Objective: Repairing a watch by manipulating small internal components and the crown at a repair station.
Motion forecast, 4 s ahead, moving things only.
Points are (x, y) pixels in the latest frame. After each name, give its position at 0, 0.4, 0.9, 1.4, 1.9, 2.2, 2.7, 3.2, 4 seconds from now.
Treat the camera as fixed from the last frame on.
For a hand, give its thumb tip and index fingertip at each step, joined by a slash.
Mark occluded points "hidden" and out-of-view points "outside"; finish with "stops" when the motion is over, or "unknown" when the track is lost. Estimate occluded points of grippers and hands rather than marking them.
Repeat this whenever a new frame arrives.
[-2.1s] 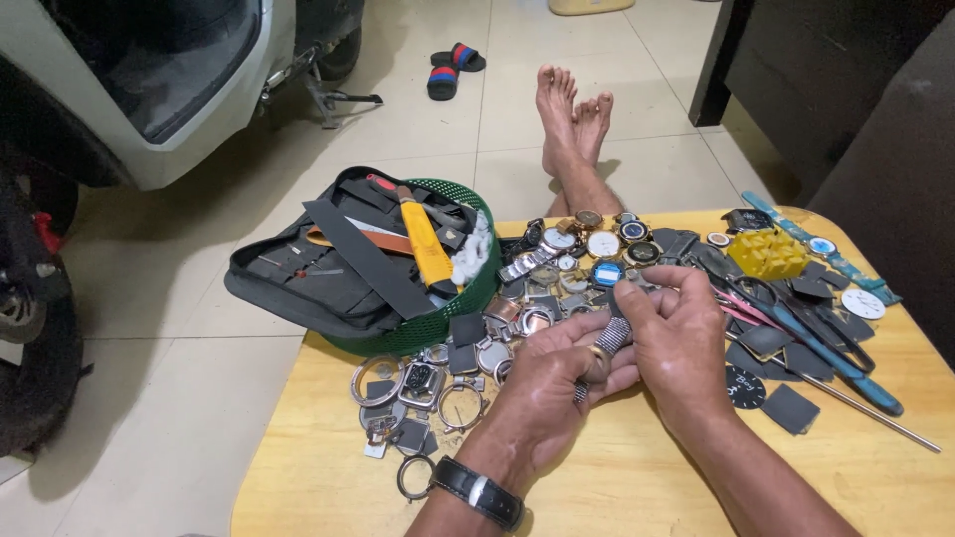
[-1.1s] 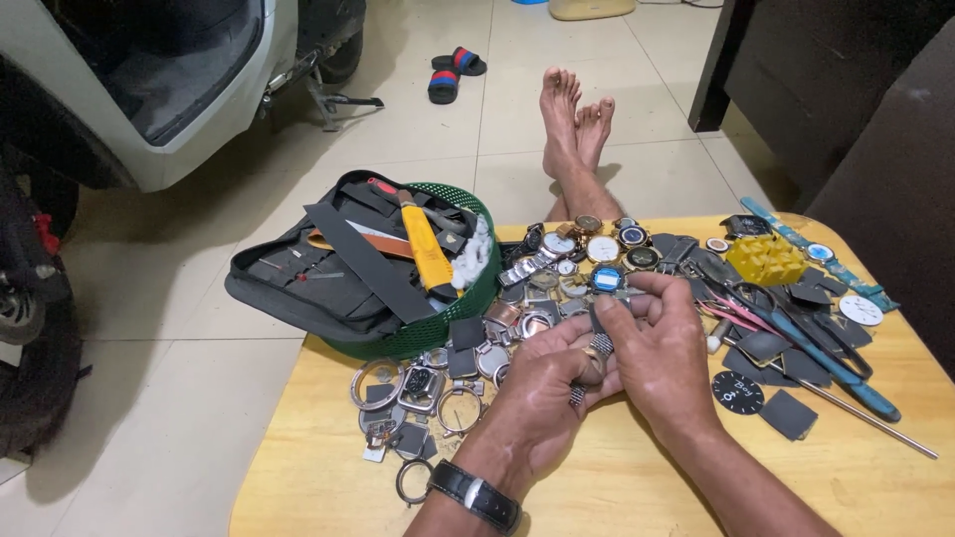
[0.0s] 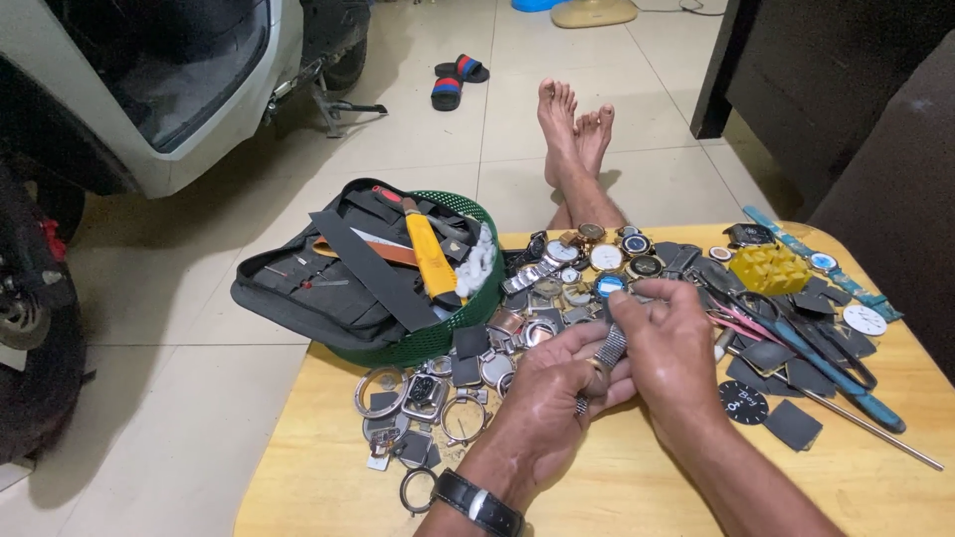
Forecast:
silver watch case with metal link bracelet: (600, 365) (602, 364) (594, 364) (596, 369) (599, 362) (597, 359) (581, 367) (599, 372) (581, 363)
small dark gray sandpaper piece: (612, 310) (613, 324) (641, 313) (591, 345) (609, 324) (619, 319) (600, 327) (631, 316) (609, 320)
left hand: (603, 383)/(606, 327) (600, 377)/(616, 330) (600, 345)/(611, 327) (610, 371)/(620, 325) (609, 378)/(618, 322) (606, 371)/(614, 325) (581, 326)/(595, 324) (620, 379)/(608, 351) (565, 314)/(598, 337)
right hand: (617, 303)/(640, 289) (620, 313)/(636, 295) (657, 306)/(660, 295) (600, 336)/(621, 310) (619, 318)/(634, 298) (611, 320)/(619, 308) (613, 331)/(607, 321) (638, 312)/(636, 323) (624, 323)/(618, 322)

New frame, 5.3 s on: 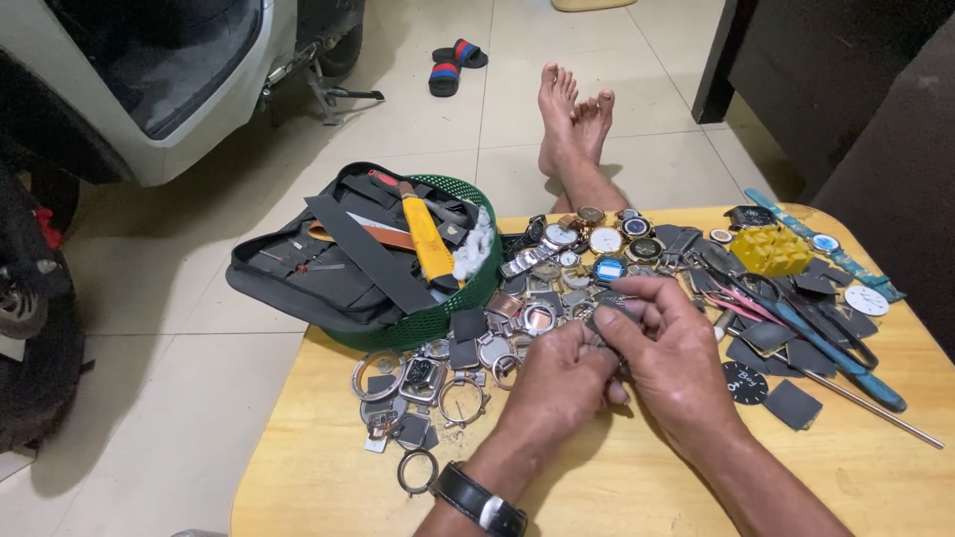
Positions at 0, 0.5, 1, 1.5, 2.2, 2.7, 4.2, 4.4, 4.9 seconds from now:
small dark gray sandpaper piece: (601, 319) (607, 306) (609, 301) (605, 307) (612, 307) (605, 323) (611, 319) (617, 320) (612, 313)
left hand: (616, 353)/(622, 347) (610, 350)/(629, 344) (616, 350)/(637, 344) (614, 347)/(631, 340) (612, 349)/(621, 326) (610, 344)/(626, 326) (614, 362)/(632, 334) (610, 371)/(629, 339) (603, 370)/(630, 341)
right hand: (604, 322)/(612, 285) (611, 303)/(625, 283) (613, 299)/(625, 283) (609, 307)/(624, 278) (619, 303)/(619, 271) (611, 308)/(621, 303) (616, 303)/(620, 287) (620, 301)/(630, 283) (612, 308)/(617, 288)

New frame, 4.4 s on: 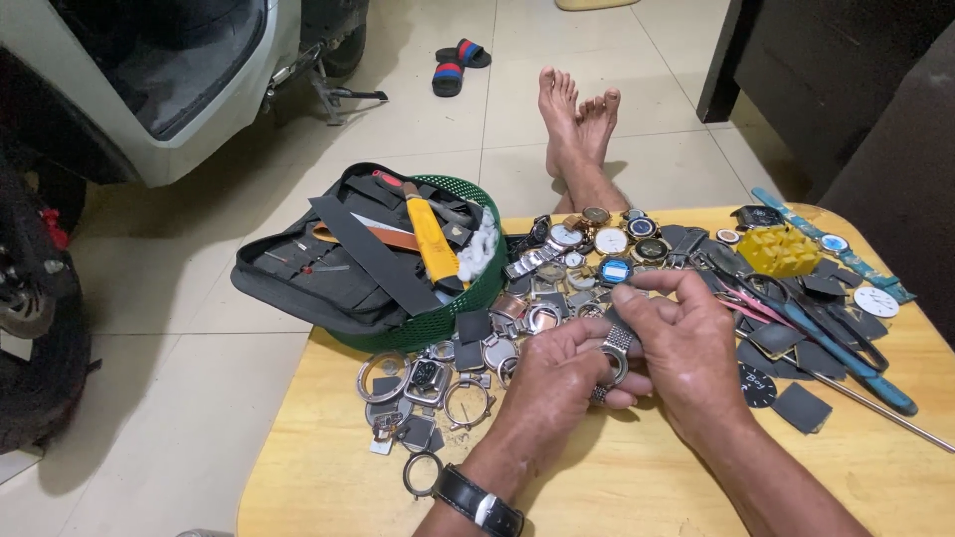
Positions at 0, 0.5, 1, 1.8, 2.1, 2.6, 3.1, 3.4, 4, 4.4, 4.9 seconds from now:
silver watch case with metal link bracelet: (613, 362) (608, 360) (602, 360) (608, 363) (608, 360) (600, 362) (605, 360) (605, 360) (605, 359) (594, 359) (602, 360)
small dark gray sandpaper piece: (618, 319) (613, 312) (608, 320) (613, 309) (607, 311) (600, 337) (607, 305) (607, 304) (608, 302) (593, 326) (605, 296)
left hand: (611, 371)/(629, 339) (604, 369)/(631, 340) (596, 369)/(624, 322) (600, 372)/(629, 337) (608, 370)/(630, 336) (604, 366)/(617, 316) (607, 375)/(627, 325) (608, 375)/(624, 320) stops
right hand: (620, 300)/(631, 282) (612, 308)/(617, 288) (610, 316)/(622, 266) (610, 306)/(612, 288) (611, 305)/(611, 285) (604, 330)/(598, 292) (606, 307)/(614, 278) (607, 305)/(615, 279) (611, 301)/(613, 278) (594, 322)/(603, 282) (607, 296)/(604, 276)

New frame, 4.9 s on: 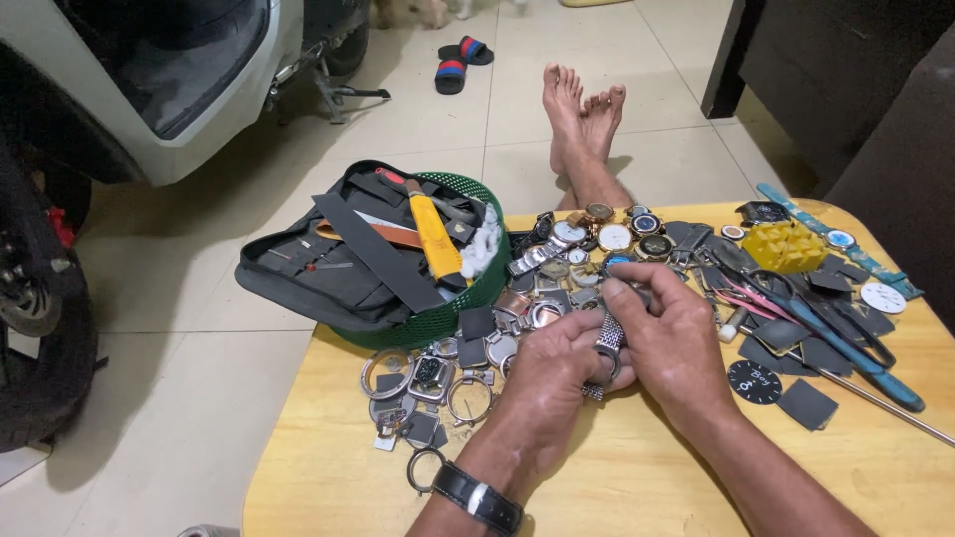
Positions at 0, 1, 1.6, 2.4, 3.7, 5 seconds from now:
small dark gray sandpaper piece: (609, 292) (602, 332) (598, 319) (591, 325) (595, 323) (603, 324)
right hand: (611, 293)/(607, 273) (604, 308)/(610, 313) (599, 315)/(613, 289) (596, 320)/(605, 292) (598, 316)/(611, 285) (604, 318)/(615, 280)

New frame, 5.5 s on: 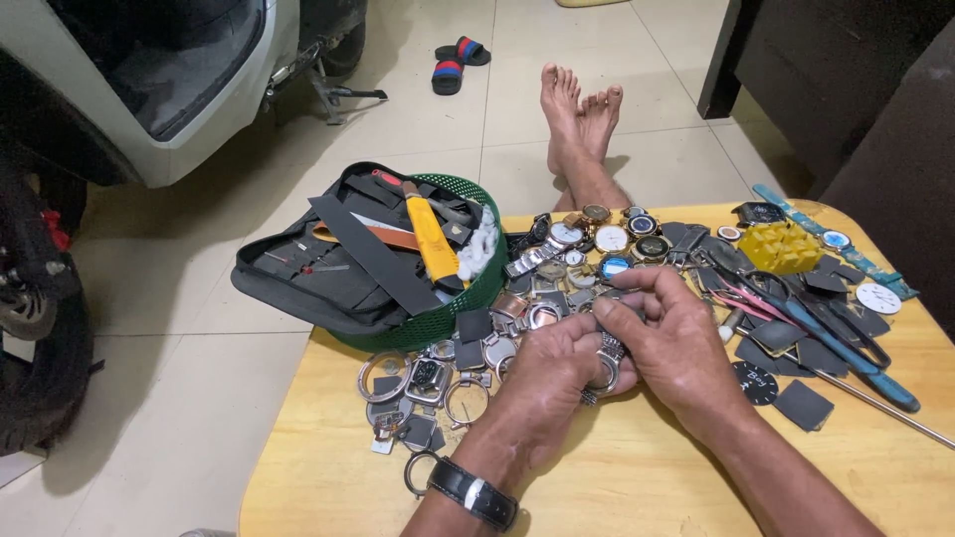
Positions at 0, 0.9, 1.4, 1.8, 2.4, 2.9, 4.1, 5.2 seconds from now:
silver watch case with metal link bracelet: (604, 368) (594, 348) (592, 342) (592, 342) (614, 345) (601, 346) stops
small dark gray sandpaper piece: (601, 316) (606, 313) (610, 309) (616, 307) (656, 299) (606, 324) (600, 310) (602, 313)
left hand: (610, 374)/(631, 327) (608, 352)/(618, 313) (615, 344)/(621, 307) (607, 347)/(578, 297) (621, 352)/(629, 330) (607, 347)/(625, 321) (608, 352)/(622, 308) (602, 343)/(613, 309)
right hand: (601, 312)/(614, 281) (614, 311)/(612, 281) (616, 305)/(619, 289) (620, 305)/(626, 285) (630, 299)/(645, 279) (610, 314)/(609, 297) (599, 305)/(598, 298) (614, 300)/(602, 292)

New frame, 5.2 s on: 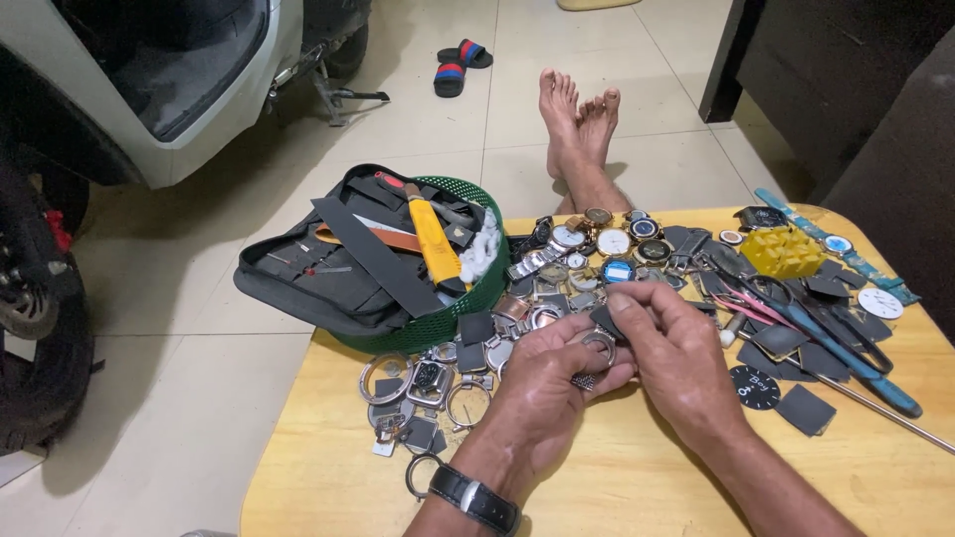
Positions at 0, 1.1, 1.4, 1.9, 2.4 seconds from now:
right hand: (617, 306)/(605, 298) (608, 308)/(624, 276) (609, 309)/(612, 276) (607, 311)/(610, 282) (610, 305)/(612, 286)

